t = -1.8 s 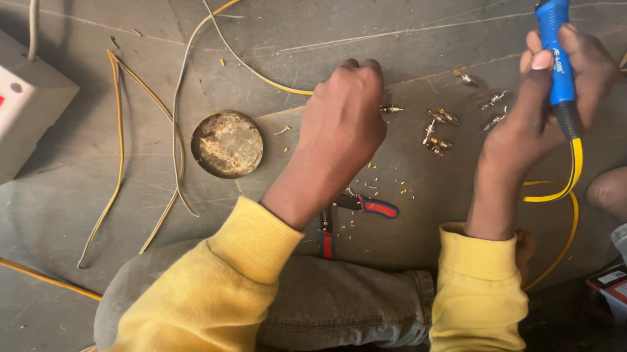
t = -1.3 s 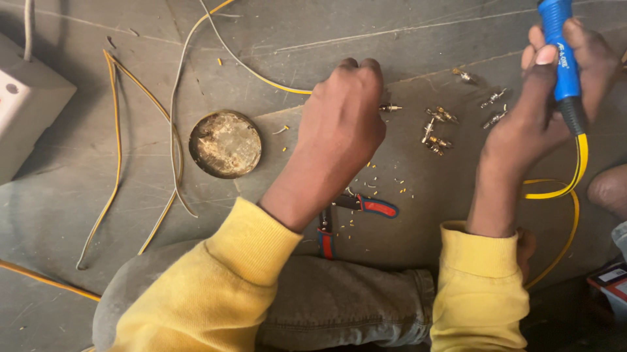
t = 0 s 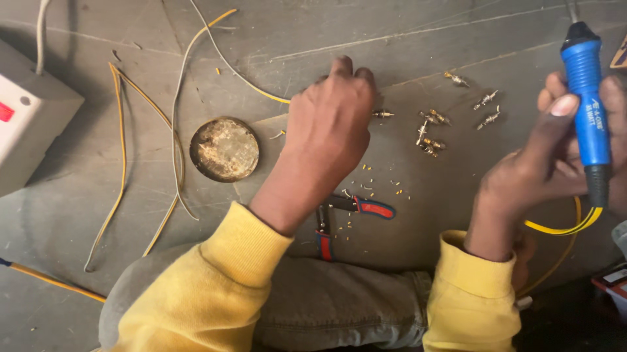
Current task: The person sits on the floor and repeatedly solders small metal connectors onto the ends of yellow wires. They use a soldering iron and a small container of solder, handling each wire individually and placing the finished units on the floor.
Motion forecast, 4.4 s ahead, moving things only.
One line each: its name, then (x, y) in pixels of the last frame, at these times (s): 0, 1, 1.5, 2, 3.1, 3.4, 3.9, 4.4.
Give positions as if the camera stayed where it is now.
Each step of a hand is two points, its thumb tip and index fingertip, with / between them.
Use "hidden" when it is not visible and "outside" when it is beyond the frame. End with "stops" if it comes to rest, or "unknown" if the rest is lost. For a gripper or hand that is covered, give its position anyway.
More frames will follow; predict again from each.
blue soldering iron: (587, 93) (609, 117) outside (525, 106) (464, 86) (441, 87) (438, 81) (438, 87)
yellow and grey wire with connector: (245, 81) outside hidden hidden hidden hidden hidden hidden
yellow and grey wire: (174, 110) (174, 110) (174, 110) (174, 110) (174, 110) (174, 110) (360, 70) (372, 97)
small metal connector: hidden hidden hidden (448, 111) (401, 102) (382, 99) stops
left hand: (345, 110)/(355, 95) (335, 5)/outside (427, 117)/(431, 109) (419, 110)/(427, 99) (368, 95)/(386, 78) (174, 22)/(172, 8) (346, 87)/(346, 67) (349, 94)/(361, 91)
right hand: (561, 116)/(599, 106) (602, 130)/outside outside (470, 115)/(493, 100) (410, 110)/(414, 103) (394, 116)/(395, 94) stops

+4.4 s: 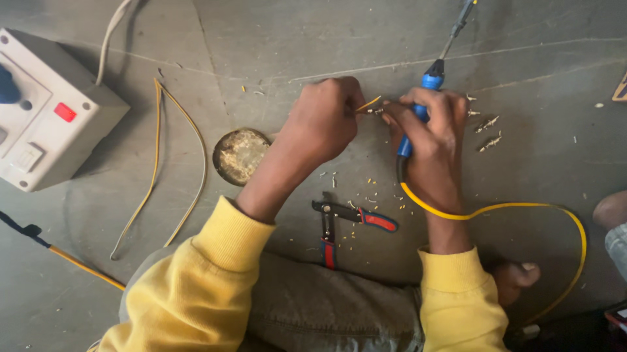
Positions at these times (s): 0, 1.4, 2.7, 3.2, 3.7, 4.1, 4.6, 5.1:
blue soldering iron: (425, 96) (521, 132) (520, 131) (513, 131) (509, 133) (503, 130) (495, 129) (478, 126)
yellow and grey wire: (366, 105) (365, 96) (371, 96) (373, 95) (371, 92) (370, 91) (374, 86) (373, 85)
small metal connector: (375, 110) (379, 99) (385, 97) stops
left hand: (347, 101)/(358, 100) (358, 99)/(349, 94) (357, 96)/(357, 91) (357, 98)/(356, 94) (358, 100)/(355, 95) (356, 96)/(356, 91) stops
right hand: (390, 120)/(385, 101) (536, 147)/(531, 129) (542, 129)/(520, 125) (542, 126)/(516, 123) (547, 123)/(515, 124) (544, 122)/(511, 124) (520, 119)/(505, 120) (491, 117)/(482, 119)

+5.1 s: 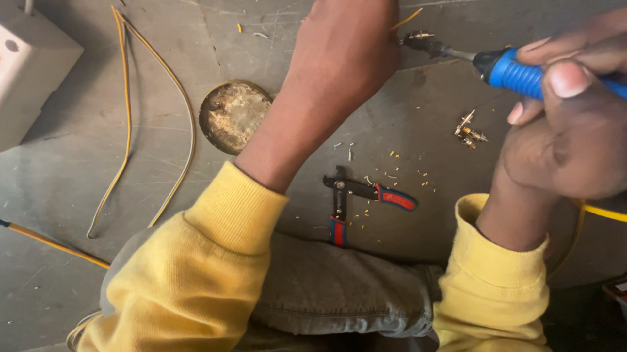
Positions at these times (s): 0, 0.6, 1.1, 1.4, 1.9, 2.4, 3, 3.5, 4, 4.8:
blue soldering iron: (539, 80) (536, 80) (534, 83) (538, 78) (546, 74) (544, 75) (544, 71) (584, 60) (626, 28) outside
left hand: (377, 35)/(373, 29) (376, 28)/(377, 15) (373, 25)/outside (375, 32)/(376, 9) (375, 30)/(377, 6) (374, 32)/(381, 3) (377, 32)/(385, 7) (377, 32)/(383, 6) (374, 31)/(379, 3) (375, 36)/(372, 21)
right hand: (561, 68)/(545, 70) (562, 68)/(546, 67) (561, 72)/(539, 79) (572, 65)/(553, 70) (584, 58)/(553, 61) (575, 62)/(547, 69) (578, 64)/(556, 68) (597, 59)/(572, 52) outside outside

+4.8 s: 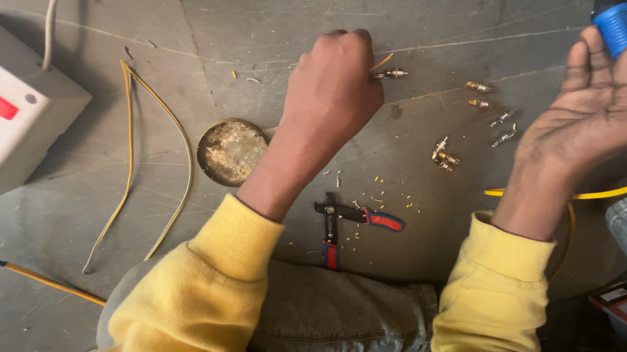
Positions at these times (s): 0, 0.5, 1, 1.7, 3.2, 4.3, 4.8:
blue soldering iron: (613, 29) (611, 34) (610, 33) (600, 84) (438, 76) (435, 65) (368, 70)
round solder tin: (232, 153) (232, 153) (232, 153) (232, 153) (232, 153) hidden (246, 173)
left hand: (357, 76)/(354, 64) (357, 75)/(355, 63) (356, 75)/(354, 65) (355, 72)/(358, 65) (364, 71)/(377, 59) unknown
right hand: outside/(624, 38) outside/(621, 39) outside/(619, 36) (592, 121)/(586, 80) (410, 97)/(403, 78) (364, 124)/(362, 124) (231, 201)/(238, 136)

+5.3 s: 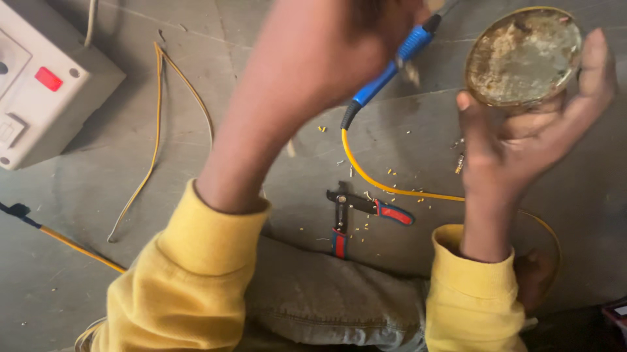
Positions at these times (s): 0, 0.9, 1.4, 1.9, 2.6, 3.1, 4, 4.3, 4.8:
blue soldering iron: (400, 57) (400, 57) (400, 57) (400, 57) (430, 48) outside (554, 101) (539, 99) (500, 118)
yellow and grey wire: hidden hidden (459, 25) (375, 71) (298, 113) (311, 160) stops
small metal connector: hidden (431, 96) (440, 93) (411, 52) (375, 1) (402, 33) (409, 30) (408, 29) (408, 21)
round solder tin: (524, 57) (469, 63) (483, 58) (433, 111) stops
right hand: (459, 110)/(577, 55) (438, 105)/(520, 57) (446, 101)/(540, 56) (424, 158)/(465, 77) (432, 81)/(423, 47) outside/(608, 125) (589, 111)/(582, 98) (564, 106)/(573, 94) (494, 132)/(541, 114)

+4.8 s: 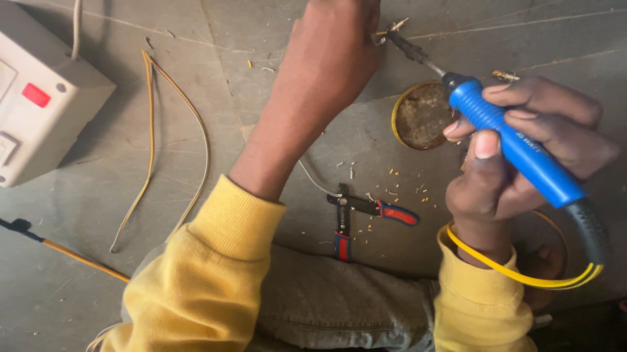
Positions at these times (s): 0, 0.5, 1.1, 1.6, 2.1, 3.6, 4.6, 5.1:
blue soldering iron: (492, 121) (481, 128) (474, 126) (541, 128) (493, 130) (493, 125) (516, 64) (542, 59)
yellow and grey wire: (304, 168) (302, 170) (303, 170) (302, 170) (302, 170) (301, 172) (301, 167) (309, 111)
small metal connector: (396, 26) (394, 29) (393, 27) (392, 31) (394, 28) (397, 36) (398, 33) outside
left hand: (359, 37)/(361, 24) (356, 37)/(362, 27) (358, 40)/(359, 22) (354, 35)/(359, 22) (356, 37)/(361, 18) (358, 40)/(360, 24) (354, 40)/(358, 29) (388, 31)/(378, 28)
right hand: (483, 137)/(531, 117) (472, 143)/(516, 123) (465, 145)/(511, 125) (549, 144)/(577, 119) (494, 144)/(536, 131) (498, 142)/(539, 127) (510, 97)/(506, 74) (483, 150)/(534, 70)

